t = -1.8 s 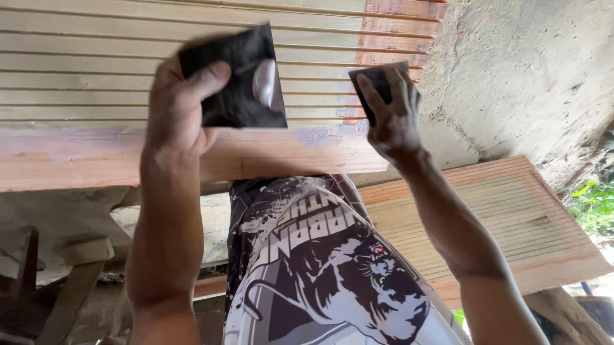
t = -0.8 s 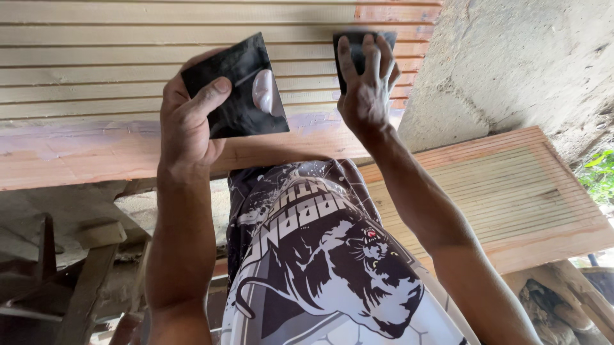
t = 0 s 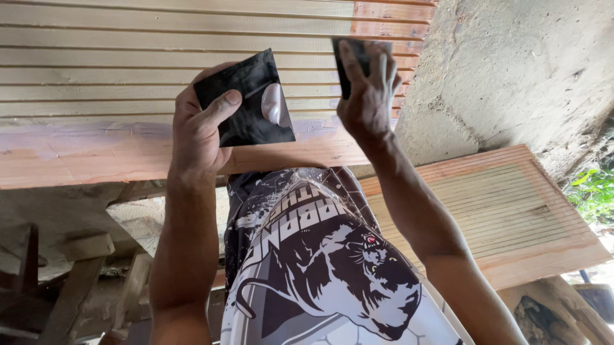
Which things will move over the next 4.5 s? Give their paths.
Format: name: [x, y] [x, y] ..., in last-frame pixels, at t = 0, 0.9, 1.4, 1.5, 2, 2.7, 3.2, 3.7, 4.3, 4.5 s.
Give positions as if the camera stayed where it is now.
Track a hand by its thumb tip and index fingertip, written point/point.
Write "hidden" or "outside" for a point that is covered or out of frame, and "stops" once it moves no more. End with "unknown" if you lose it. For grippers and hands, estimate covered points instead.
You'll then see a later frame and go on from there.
black square putty scraper: [245, 101] [245, 98] [239, 99] [239, 93] [240, 98] [235, 96] [239, 100] [253, 95] [234, 114] [242, 122]
black square putty scraper: [362, 66] [360, 54] [368, 46] [357, 47] [371, 30] [383, 35] [331, 39] [315, 124] [422, 53] [373, 78]
left hand: [235, 91]/[238, 70] [236, 88]/[238, 66] [232, 90]/[230, 65] [231, 90]/[231, 67] [232, 89]/[232, 66] [227, 90]/[225, 65] [228, 94]/[228, 73] [249, 94]/[244, 58] [221, 107]/[228, 78] [229, 116]/[233, 87]
right hand: [350, 75]/[344, 43] [356, 73]/[342, 32] [356, 58]/[359, 21] [343, 70]/[343, 30] [366, 51]/[352, 6] [372, 40]/[371, 7] [340, 66]/[320, 19] [327, 146]/[304, 97] [441, 76]/[474, 16] [386, 97]/[384, 58]

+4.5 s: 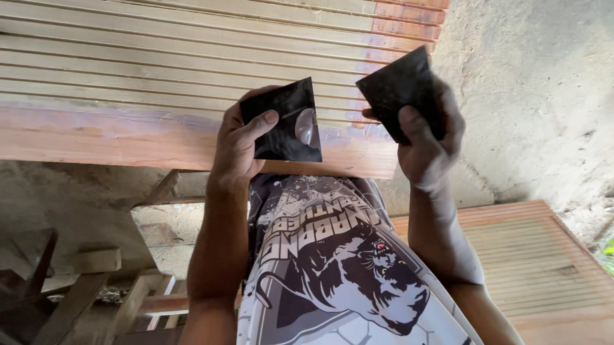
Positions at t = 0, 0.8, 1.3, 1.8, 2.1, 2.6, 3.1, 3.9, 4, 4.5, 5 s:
black square putty scraper: [283, 123] [313, 135] [262, 110] [281, 117] [281, 121] [275, 123] [273, 131] [278, 130] [275, 129] [277, 127] [271, 126]
black square putty scraper: [401, 96] [377, 148] [401, 95] [392, 77] [389, 82] [392, 79] [392, 76] [391, 82] [401, 78] [381, 78] [399, 61]
left hand: [274, 116]/[280, 94] [312, 121]/[324, 112] [254, 101]/[262, 86] [269, 104]/[273, 88] [273, 108]/[277, 91] [270, 114]/[275, 99] [269, 121]/[274, 106] [274, 120]/[277, 105] [272, 119]/[274, 105] [274, 117]/[277, 102] [268, 118]/[270, 102]
right hand: [410, 112]/[411, 80] [368, 169]/[344, 166] [394, 91]/[379, 79] [381, 92]/[375, 64] [382, 102]/[375, 66] [383, 97]/[381, 62] [384, 88]/[387, 53] [384, 97]/[386, 63] [392, 92]/[400, 58] [373, 95]/[375, 60] [396, 82]/[393, 38]

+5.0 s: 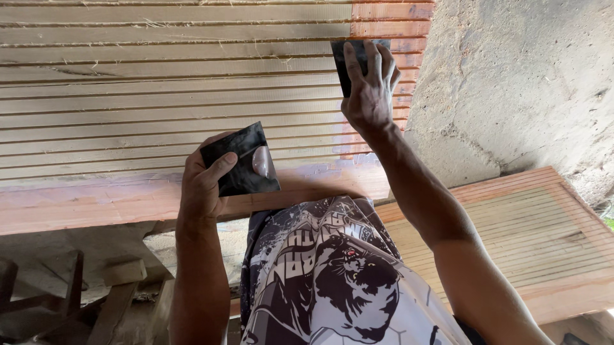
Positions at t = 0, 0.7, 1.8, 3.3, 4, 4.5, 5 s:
black square putty scraper: [240, 162] [241, 161] [246, 156] [282, 136] [301, 149] [291, 165] [249, 171]
black square putty scraper: [361, 66] [366, 60] [378, 65] [361, 109] [382, 159] [358, 170] [378, 62]
left hand: [234, 156]/[234, 138] [234, 156]/[236, 139] [242, 148]/[243, 130] [277, 134]/[269, 109] [300, 141]/[313, 116] [293, 157]/[306, 140] [240, 159]/[249, 143]
right hand: [363, 87]/[349, 46] [361, 85]/[358, 44] [368, 89]/[368, 42] [377, 142]/[361, 88] [382, 172]/[362, 171] [368, 190]/[338, 194] [373, 73]/[356, 44]

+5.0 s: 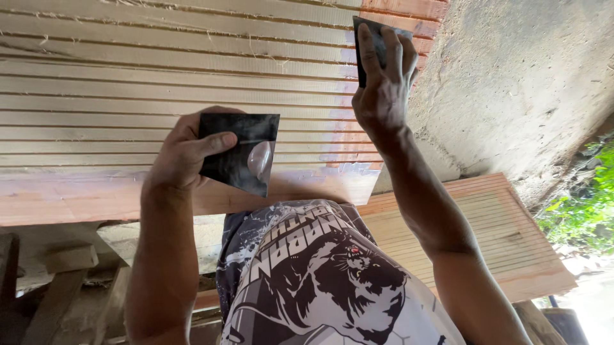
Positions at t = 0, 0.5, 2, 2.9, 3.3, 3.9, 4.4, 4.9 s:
black square putty scraper: [240, 150] [234, 145] [292, 116] [250, 139] [244, 140] [249, 140] [266, 118] [269, 112]
black square putty scraper: [381, 50] [381, 47] [373, 134] [392, 46] [389, 44] [393, 42] [374, 67] [327, 147]
left hand: [232, 136]/[241, 120] [230, 131]/[235, 119] [296, 108]/[306, 80] [247, 128]/[254, 110] [241, 127]/[245, 110] [247, 128]/[254, 110] [262, 107]/[264, 88] [269, 97]/[272, 80]
right hand: [374, 62]/[361, 28] [373, 64]/[362, 23] [368, 161]/[347, 159] [395, 55]/[370, 18] [381, 56]/[370, 20] [392, 58]/[378, 12] [385, 84]/[359, 46] [330, 161]/[296, 158]

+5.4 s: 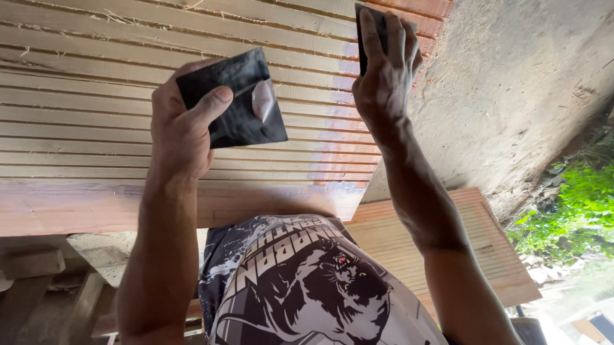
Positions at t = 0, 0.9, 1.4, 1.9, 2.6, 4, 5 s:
black square putty scraper: [383, 40] [379, 51] [392, 21] [388, 23] [385, 7] outside outside
left hand: [230, 88]/[226, 66] [232, 95]/[229, 72] [227, 95]/[222, 73] [221, 95]/[215, 72] [222, 93]/[215, 70] [226, 98]/[219, 78] [221, 100]/[213, 78]
right hand: [377, 51]/[367, 11] [372, 54]/[361, 26] [385, 31]/outside [394, 43]/outside [387, 15]/outside [392, 3]/outside outside

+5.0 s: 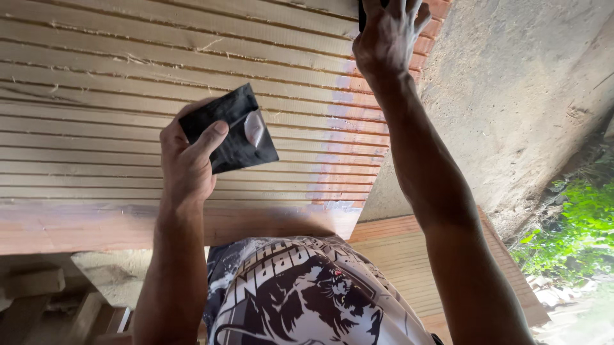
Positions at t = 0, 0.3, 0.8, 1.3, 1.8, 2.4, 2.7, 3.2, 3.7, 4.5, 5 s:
black square putty scraper: [230, 130] [237, 116] [275, 113] [222, 94] [218, 114] stops
black square putty scraper: [372, 10] [368, 7] [335, 129] [390, 41] [389, 30] [391, 31] [394, 12] [394, 9] [385, 2] outside hidden
left hand: [224, 123]/[216, 103] [231, 109]/[226, 87] [269, 103]/[270, 80] [216, 83]/[209, 58] [211, 105]/[202, 84] [211, 109]/[203, 89] [210, 109]/[200, 89] [208, 107]/[198, 84] [212, 110]/[201, 88] stops
right hand: [389, 6]/outside [391, 3]/outside [336, 141]/[300, 137] [390, 43]/[379, 5] [385, 41]/outside [391, 43]/[383, 1] [395, 18]/outside [397, 21]/outside [394, 16]/outside [402, 5]/outside unknown

